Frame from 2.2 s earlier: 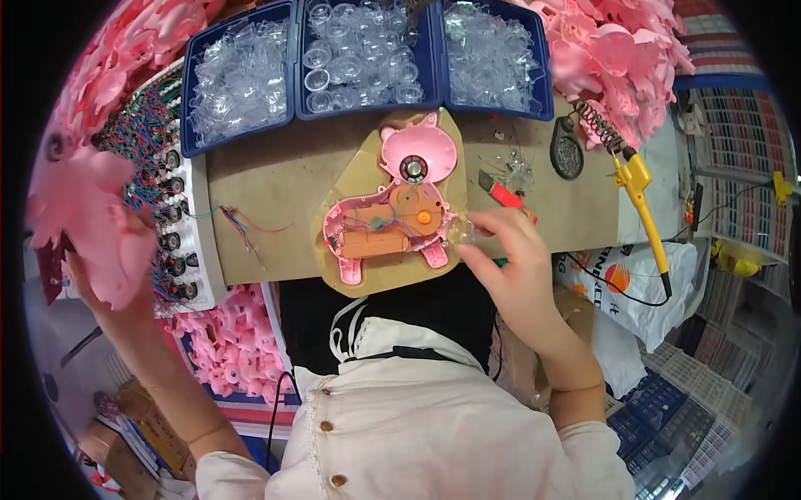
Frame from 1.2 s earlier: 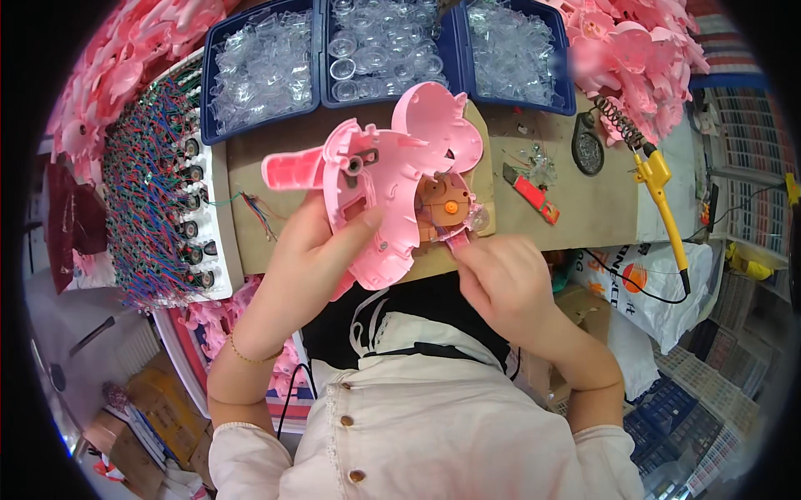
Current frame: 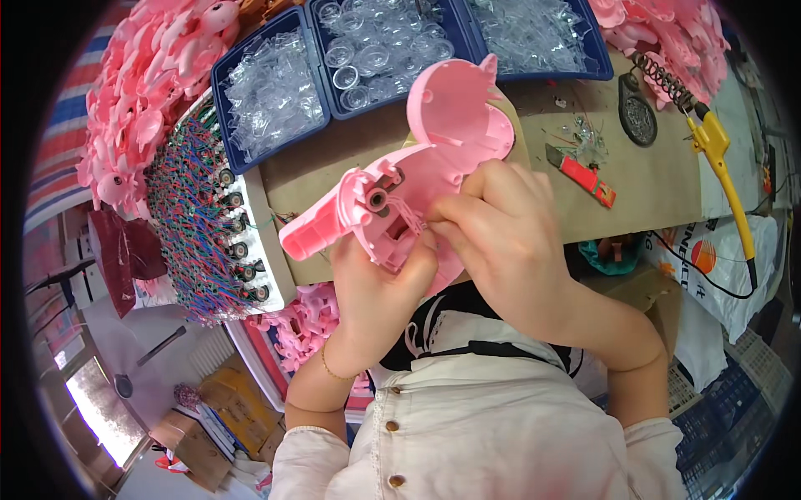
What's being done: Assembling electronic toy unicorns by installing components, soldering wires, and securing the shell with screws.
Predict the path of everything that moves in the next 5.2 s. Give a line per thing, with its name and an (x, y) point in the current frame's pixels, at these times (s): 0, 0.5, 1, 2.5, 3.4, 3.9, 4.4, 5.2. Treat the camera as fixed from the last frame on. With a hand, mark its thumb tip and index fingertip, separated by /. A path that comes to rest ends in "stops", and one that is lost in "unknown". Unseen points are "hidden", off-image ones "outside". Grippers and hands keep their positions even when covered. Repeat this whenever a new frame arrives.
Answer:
pink unicorn shell half with painted eye: (413, 194) (407, 197) (415, 199) (424, 214) (444, 208) (456, 184) (474, 183) (469, 182)
left hand: (425, 239)/(414, 215) (428, 243)/(416, 215) (433, 246)/(416, 208) (462, 276)/(463, 237) (399, 269)/(395, 239) (460, 256)/(459, 153) (462, 259)/(472, 178) (457, 253)/(468, 183)
right hand: (446, 230)/(442, 217) (444, 233)/(446, 220) (449, 237)/(451, 227) (433, 245)/(413, 170) (494, 242)/(421, 187) (512, 226)/(512, 192) (506, 267)/(510, 284) (484, 261)/(478, 278)

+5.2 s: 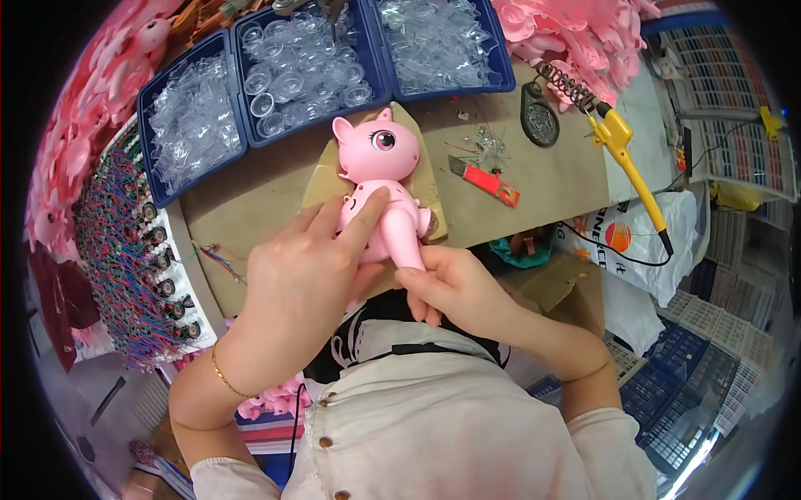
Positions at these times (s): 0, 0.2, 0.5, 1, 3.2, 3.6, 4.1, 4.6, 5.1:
black pneumatic screwdriver with blue feed tube: outside outside outside outside (606, 55) (726, 176) (626, 155) outside outside
left hand: (374, 268)/(378, 201) (368, 270)/(383, 196) (392, 258)/(378, 202) (407, 245)/(385, 204) (383, 229)/(377, 177) (384, 219)/(378, 163) (373, 216)/(382, 162) (212, 85)/(218, 80) (197, 73)/(200, 73)
right hand: (400, 272)/(396, 288) (395, 272)/(397, 292) (419, 112)/(406, 143) unknown

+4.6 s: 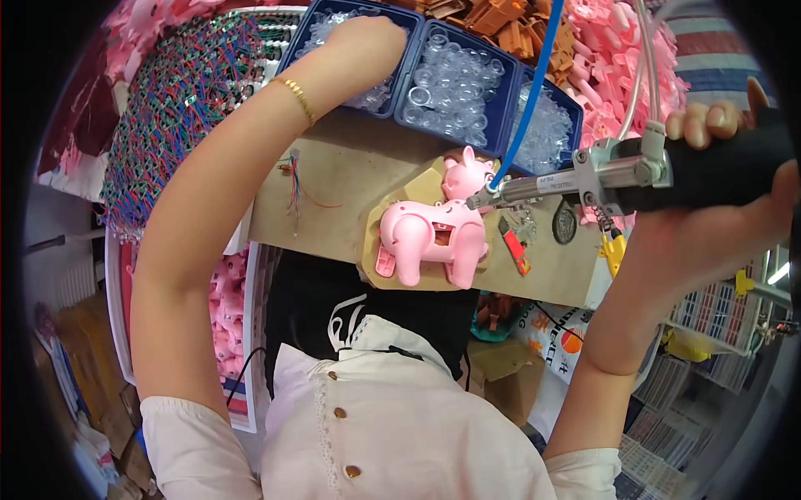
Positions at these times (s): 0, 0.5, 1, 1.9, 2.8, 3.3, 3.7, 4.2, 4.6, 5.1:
pink unicorn shell half with painted eye: (441, 222) (441, 222) (441, 222) (441, 222) (441, 222) (441, 222) (441, 222) (441, 222) (465, 215) (419, 230)
pink unicorn shell half with gearbox and speaker: (419, 247) (419, 247) (419, 247) (419, 247) (419, 247) hidden hidden hidden (480, 248) (403, 250)
clear plastic dome: hidden hidden hidden hidden (498, 260) hidden hidden hidden (503, 244) (402, 186)
black pneumatic screwdriver with blue feed tube: (663, 172) (636, 156) (636, 160) (636, 249) (629, 46) (639, 56) (647, 63) stops
small clear plastic insert: hidden hidden (357, 114) hidden (416, 229) (434, 225) (439, 228) hidden hidden hidden
small clear plastic insert: hidden hidden hidden hidden hidden hidden hidden hidden (512, 130) (543, 209)
left hand: (383, 45)/(386, 45) (386, 27)/(384, 28) (351, 131)/(362, 118) (406, 318)/(403, 314) (398, 225)/(401, 215) (419, 252)/(428, 206) (411, 250)/(431, 218) (410, 264)/(428, 227) (444, 255)/(469, 204) (396, 243)/(424, 223)

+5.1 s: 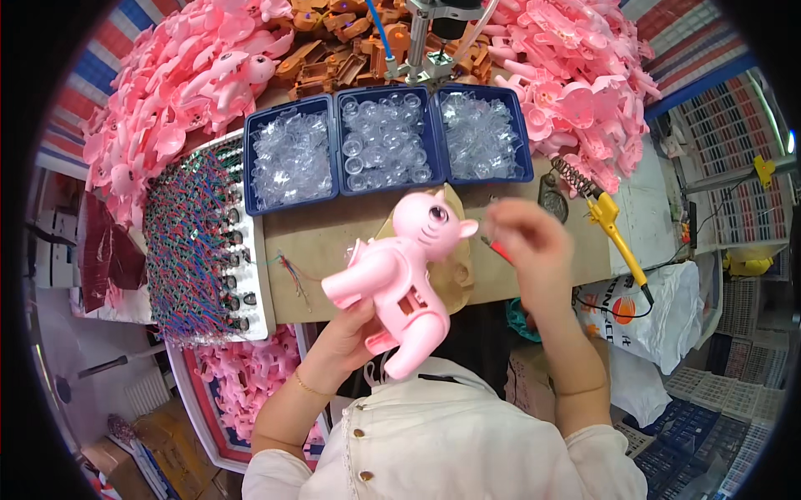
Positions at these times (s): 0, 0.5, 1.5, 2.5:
pink unicorn shell half with painted eye: (400, 275) (389, 302) (414, 339) (366, 350)
pink unicorn shell half with gearbox and speaker: (388, 297) (375, 318) (396, 351) (388, 364)
clear plastic dome: (353, 252) (340, 309) (356, 365) hidden
small clear plastic insert: (488, 215) (425, 340) hidden hidden
left hand: (364, 298)/(400, 268) (401, 355)/(403, 312) (438, 411)/(420, 347) (338, 381)/(394, 346)
right hand: (490, 235)/(485, 217) (426, 352)/(430, 331) (431, 412)/(417, 333) (475, 388)/(415, 287)

